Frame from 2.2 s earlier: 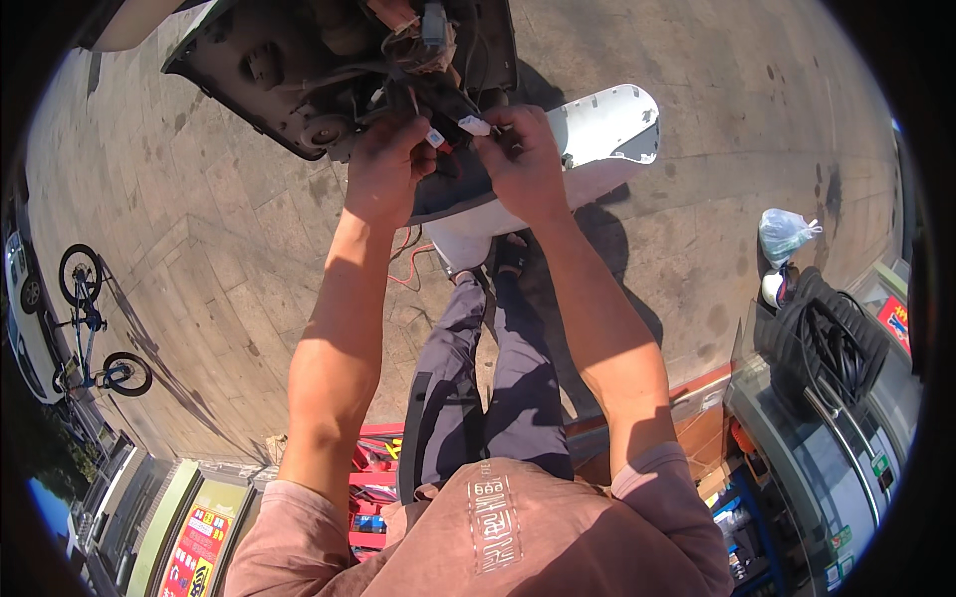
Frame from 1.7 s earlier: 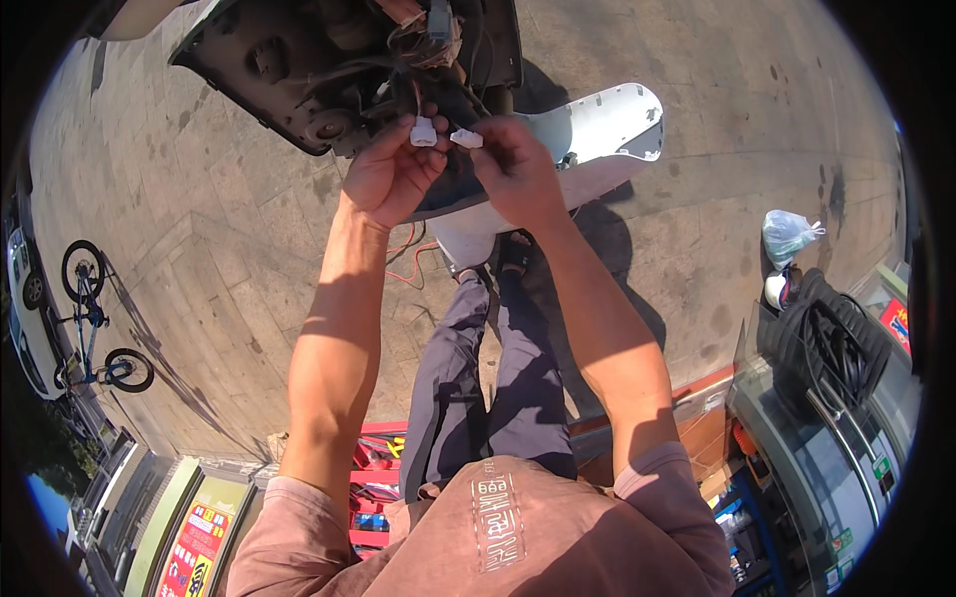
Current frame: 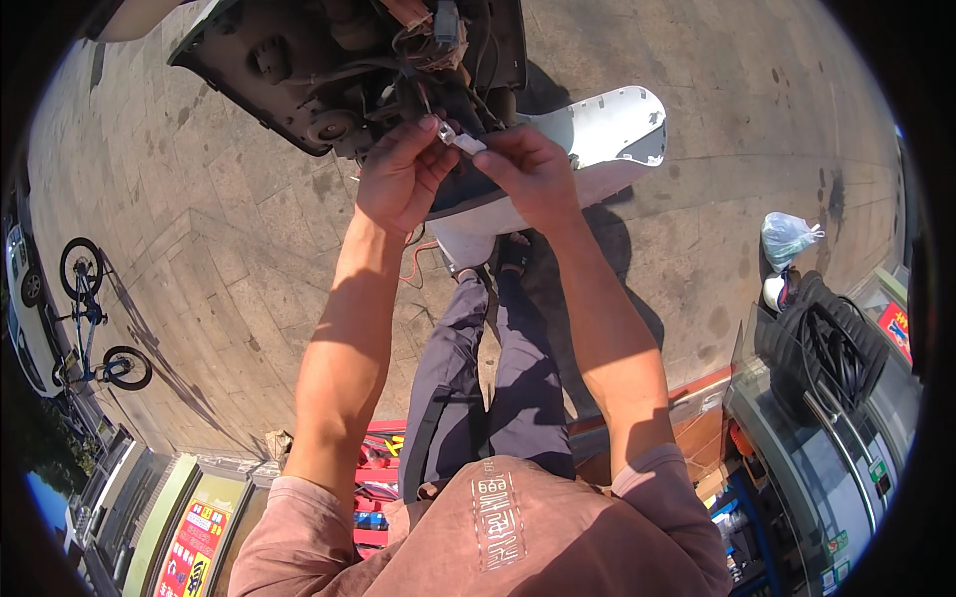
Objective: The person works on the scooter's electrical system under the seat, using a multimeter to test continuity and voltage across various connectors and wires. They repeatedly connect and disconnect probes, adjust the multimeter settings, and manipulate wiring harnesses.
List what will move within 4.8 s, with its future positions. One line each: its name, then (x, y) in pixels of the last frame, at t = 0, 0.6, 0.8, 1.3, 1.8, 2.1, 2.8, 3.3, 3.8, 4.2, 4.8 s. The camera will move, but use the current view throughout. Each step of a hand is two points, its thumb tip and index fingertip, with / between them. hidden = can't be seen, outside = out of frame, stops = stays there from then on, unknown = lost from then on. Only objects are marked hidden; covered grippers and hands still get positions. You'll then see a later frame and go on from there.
small white connector with red and black wires: (445, 133) (441, 133) (436, 134) (416, 139) (438, 140) (441, 141) hidden hidden (440, 124) hidden hidden
small white plug with red and orange wires: (469, 145) (466, 156) (470, 163) (527, 123) (513, 130) (516, 122) hidden hidden (505, 136) (509, 126) (515, 110)
left hand: (423, 120)/(436, 117) (418, 126)/(431, 115) (413, 128)/(429, 115) (395, 131)/(417, 120) (427, 119)/(443, 115) (435, 118)/(447, 113) (460, 113)/(453, 103) (456, 119)/(450, 115) (449, 132)/(432, 124) (467, 115)/(473, 117) (469, 121)/(472, 118)
right hand: (478, 159)/(481, 145) (473, 176)/(476, 155) (474, 179)/(479, 161) (534, 132)/(525, 123) (476, 132)/(484, 121) (468, 124)/(478, 122) (491, 121)/(498, 118) (469, 117)/(471, 117) (483, 110)/(474, 113) (482, 115)/(474, 112) (490, 122)/(485, 105)

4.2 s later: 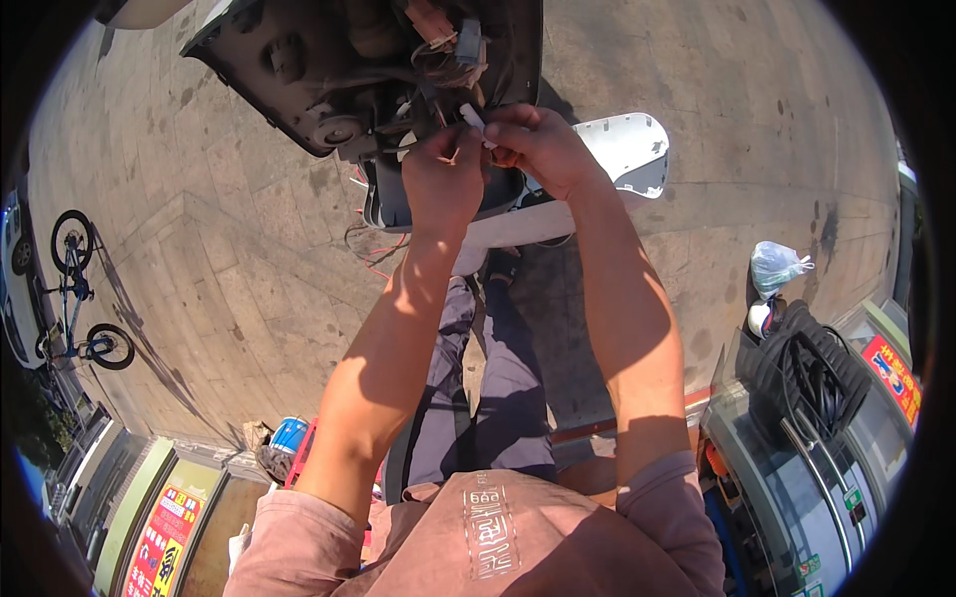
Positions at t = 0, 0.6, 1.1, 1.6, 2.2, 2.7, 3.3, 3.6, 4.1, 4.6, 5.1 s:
left hand: (475, 132)/(480, 134) (476, 138)/(480, 134) (479, 138)/(483, 132) (484, 133)/(483, 137) (482, 140)/(480, 140) (476, 141)/(479, 143) (460, 127)/(470, 131) (462, 126)/(469, 133) (466, 128)/(471, 133) (458, 124)/(469, 134) (461, 135)/(473, 137)
right hand: (490, 133)/(482, 129) (498, 141)/(494, 123) (494, 144)/(492, 134) (492, 128)/(494, 133) (472, 106)/(475, 125) (469, 106)/(471, 126) (477, 155)/(487, 138) (477, 150)/(483, 143) (481, 146)/(489, 145) (485, 153)/(488, 143) (473, 159)/(484, 145)

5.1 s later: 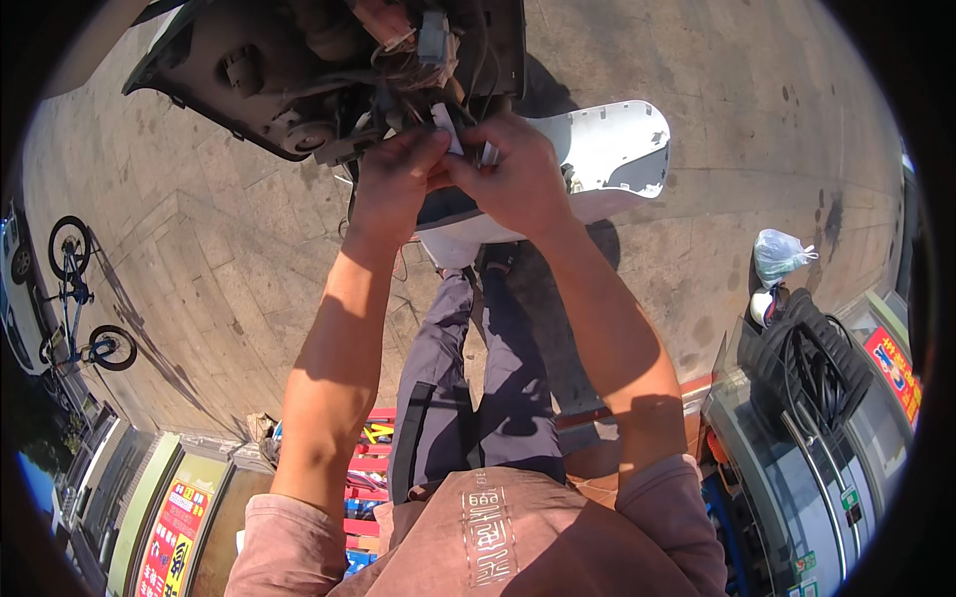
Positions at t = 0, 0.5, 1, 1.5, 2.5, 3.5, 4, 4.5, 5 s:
small white plug with red and orange wires: (490, 154) (490, 141) (496, 140) (500, 141) (498, 136) hidden hidden hidden hidden
right hand: (453, 161)/(466, 144) (455, 150)/(461, 150) (459, 153)/(469, 148) (472, 149)/(480, 143) (483, 140)/(473, 116) (478, 145)/(466, 113) (473, 138)/(458, 119) stops

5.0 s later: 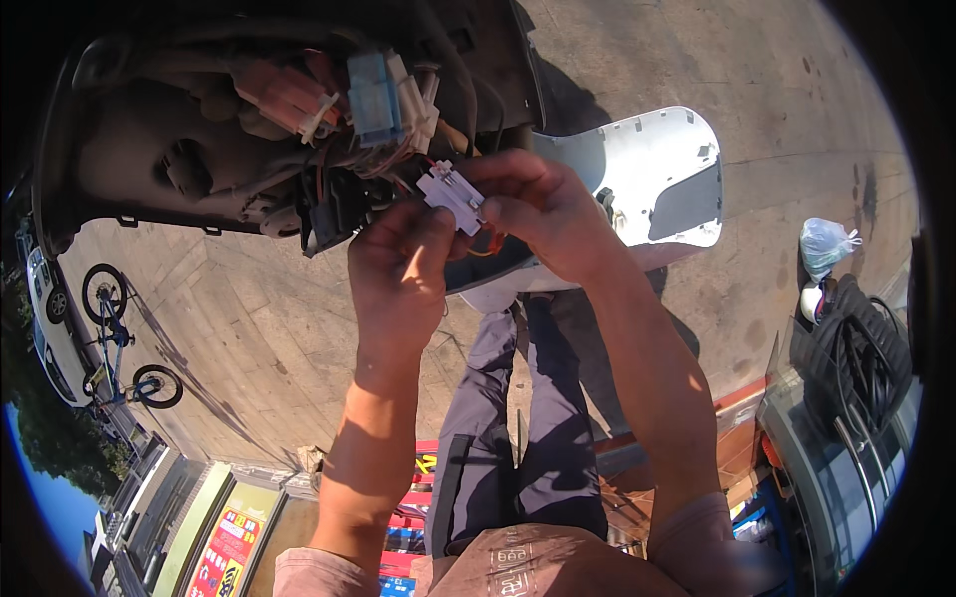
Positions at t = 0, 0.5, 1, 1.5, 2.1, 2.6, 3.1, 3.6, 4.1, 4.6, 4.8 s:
red-tipped multimeter probe: hidden hidden hidden hidden (384, 251) (388, 252) (329, 371) (302, 428) (378, 289) (398, 241) hidden
black-tipped multimeter probe: hidden hidden hidden hidden (397, 249) (398, 252) (372, 380) (436, 457) (514, 488) (496, 409) (489, 399)
left hand: (446, 210)/(457, 206) (446, 211)/(461, 202) (447, 209)/(459, 213) (402, 275)/(421, 276) (445, 365)/(452, 364) (437, 366)/(442, 360) (365, 363)/(376, 349) (372, 424)/(350, 377) (382, 304)/(381, 239) (408, 274)/(422, 196) (404, 262)/(428, 190)
right hand: (484, 208)/(459, 174) (491, 213)/(462, 180) (491, 216)/(469, 179) (567, 261)/(563, 223) (441, 304)/(445, 297) (419, 251)/(423, 242) (415, 385)/(413, 370) (520, 395)/(513, 373) (539, 365)/(550, 313) (494, 292)/(509, 252) (488, 286)/(492, 262)

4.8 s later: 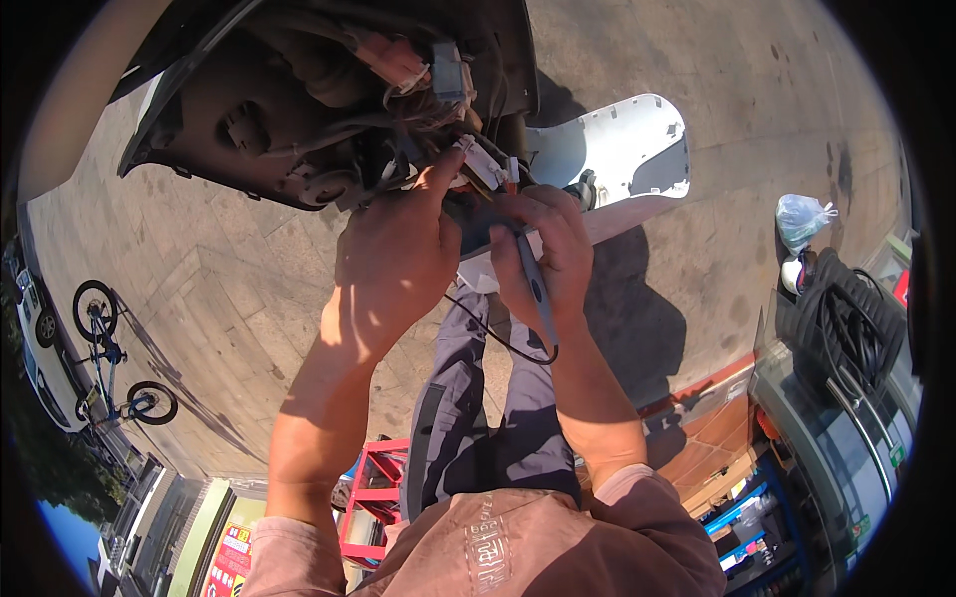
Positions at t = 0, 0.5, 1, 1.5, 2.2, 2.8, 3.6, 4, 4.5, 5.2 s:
red-tipped multimeter probe: hidden hidden hidden hidden (487, 177) (366, 331) (371, 306) (369, 302) (366, 299) (360, 294)
black-tipped multimeter probe: (532, 276) (557, 258) (570, 251) (573, 256) (563, 271) (374, 327) (377, 309) (374, 305) (372, 303) (364, 297)
left hand: (434, 213)/(454, 153) (440, 214)/(453, 160) (438, 206)/(449, 158) (437, 198)/(455, 155) (462, 239)/(468, 172) (381, 344)/(381, 329) (382, 311)/(383, 311) (379, 308)/(381, 307) (376, 308)/(377, 305) (369, 304)/(370, 298)
right hand: (504, 230)/(508, 207) (517, 210)/(514, 187) (512, 211)/(513, 190) (507, 211)/(510, 192) (513, 234)/(524, 206) (464, 288)/(473, 246) (480, 160)/(487, 156) (475, 151)/(481, 152) (464, 161)/(477, 152) (486, 186)/(496, 175)

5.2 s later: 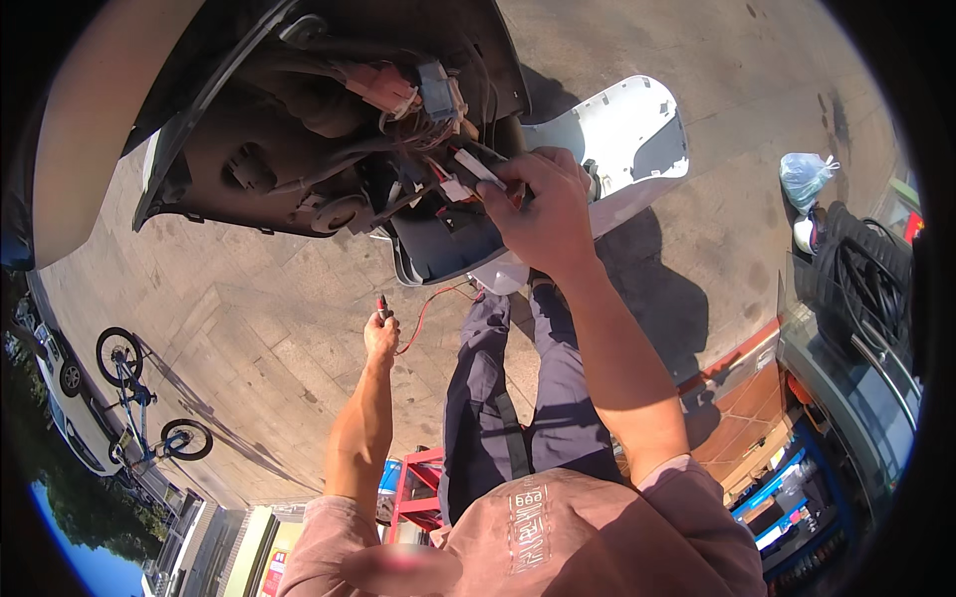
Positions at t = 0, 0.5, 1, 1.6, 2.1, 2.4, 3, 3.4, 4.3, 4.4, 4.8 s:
small white plug with red and orange wires: hidden hidden hidden hidden (516, 181) (528, 206) (546, 167) (553, 135) (548, 135) (548, 133) (519, 178)
red-tipped multimeter probe: (382, 310) (382, 287) hidden hidden hidden hidden hidden hidden hidden hidden hidden
black-tipped multimeter probe: (387, 313) (387, 289) hidden hidden hidden hidden hidden hidden hidden hidden hidden
left hand: (393, 319)/(393, 314) (371, 300)/(363, 301) (312, 220)/(326, 195) (296, 182)/(308, 164) (366, 223)/(372, 213) (461, 221)/(471, 209) (464, 208)/(448, 197) (464, 202)/(437, 187) (478, 192)/(445, 185) (478, 190)/(444, 181) (451, 190)/(456, 185)
right hand: (490, 192)/(499, 180) (491, 197)/(501, 178) (484, 189)/(496, 178) (502, 174)/(501, 160) (518, 183)/(506, 163) (528, 211)/(522, 189) (550, 169)/(534, 153) (556, 136)/(536, 127) (548, 132)/(532, 127) (547, 132)/(531, 126) (519, 184)/(510, 164)

